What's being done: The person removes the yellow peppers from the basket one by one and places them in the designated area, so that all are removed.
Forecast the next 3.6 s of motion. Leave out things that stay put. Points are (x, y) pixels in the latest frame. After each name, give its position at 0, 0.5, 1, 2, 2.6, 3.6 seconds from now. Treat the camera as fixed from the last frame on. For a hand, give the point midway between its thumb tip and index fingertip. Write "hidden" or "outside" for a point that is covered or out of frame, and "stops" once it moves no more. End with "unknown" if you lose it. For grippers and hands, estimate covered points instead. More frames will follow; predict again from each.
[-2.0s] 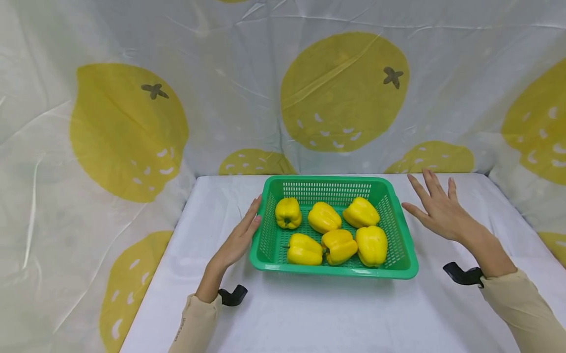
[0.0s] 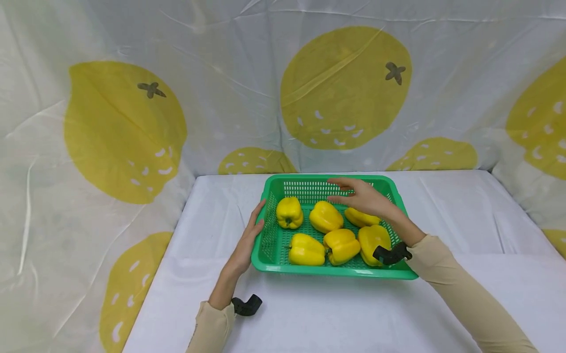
yellow bell pepper: (326, 217) (326, 217) (325, 218) (323, 216) (323, 211) (397, 169)
right hand: (323, 190) (315, 203) (312, 211) (310, 214) (310, 208) (393, 159)

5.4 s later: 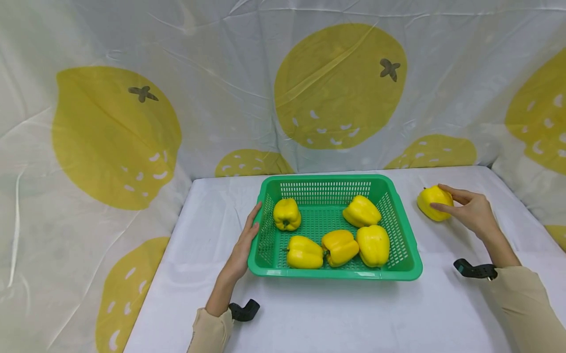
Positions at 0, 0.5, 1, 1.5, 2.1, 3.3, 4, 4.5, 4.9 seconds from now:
right hand: (433, 193) (431, 183) (400, 170) (346, 167) (296, 193) (285, 215) (289, 215) (283, 216) (283, 218)

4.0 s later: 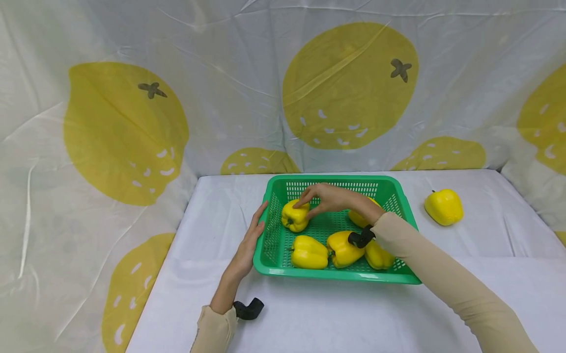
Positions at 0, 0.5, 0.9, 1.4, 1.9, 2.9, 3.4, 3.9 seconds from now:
yellow bell pepper: (295, 216) (294, 216) (294, 216) (296, 217) (303, 211) (334, 193) (381, 183) (447, 176)
right hand: (295, 214) (288, 216) (288, 217) (289, 218) (293, 211) (330, 189) (383, 181) (448, 169)

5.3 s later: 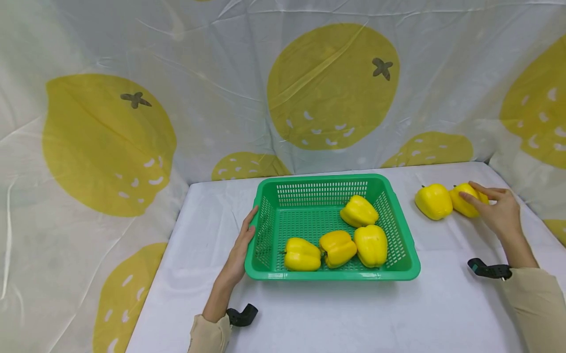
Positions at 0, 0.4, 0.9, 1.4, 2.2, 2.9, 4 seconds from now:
right hand: (467, 187) (466, 188) (465, 188) (466, 185) (420, 152) (367, 146) (335, 172)

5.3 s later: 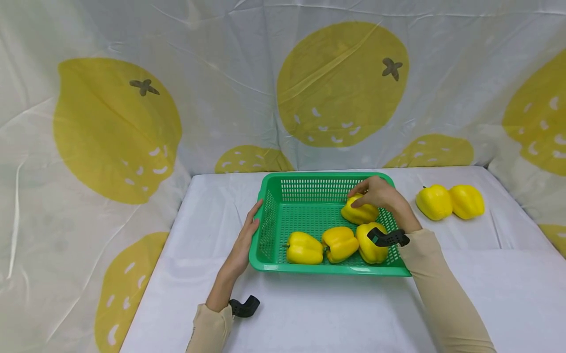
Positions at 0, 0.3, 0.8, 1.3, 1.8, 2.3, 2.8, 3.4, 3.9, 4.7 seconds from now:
yellow bell pepper: (360, 209) (359, 209) (357, 209) (355, 209) (348, 207) (337, 198) (336, 192) (356, 184) (391, 182) (465, 188)
right hand: (345, 201) (342, 201) (342, 203) (340, 205) (334, 201) (330, 192) (331, 184) (352, 174) (390, 172) (465, 175)

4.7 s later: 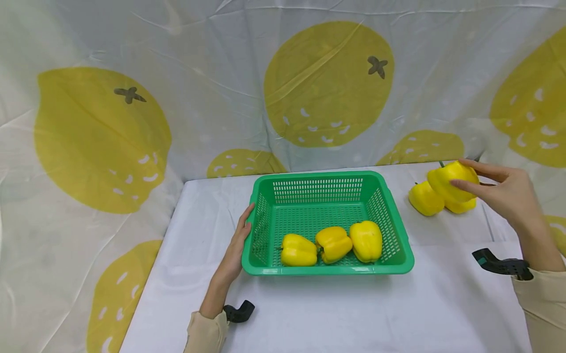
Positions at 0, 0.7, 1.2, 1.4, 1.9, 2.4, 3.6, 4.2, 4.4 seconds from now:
yellow bell pepper: (454, 182) (492, 189) (500, 192) (495, 195) (490, 200) (488, 200) (484, 203) stops
right hand: (453, 169) (496, 176) (510, 179) (504, 182) (496, 187) (491, 188) (427, 145) (343, 149) (323, 155)

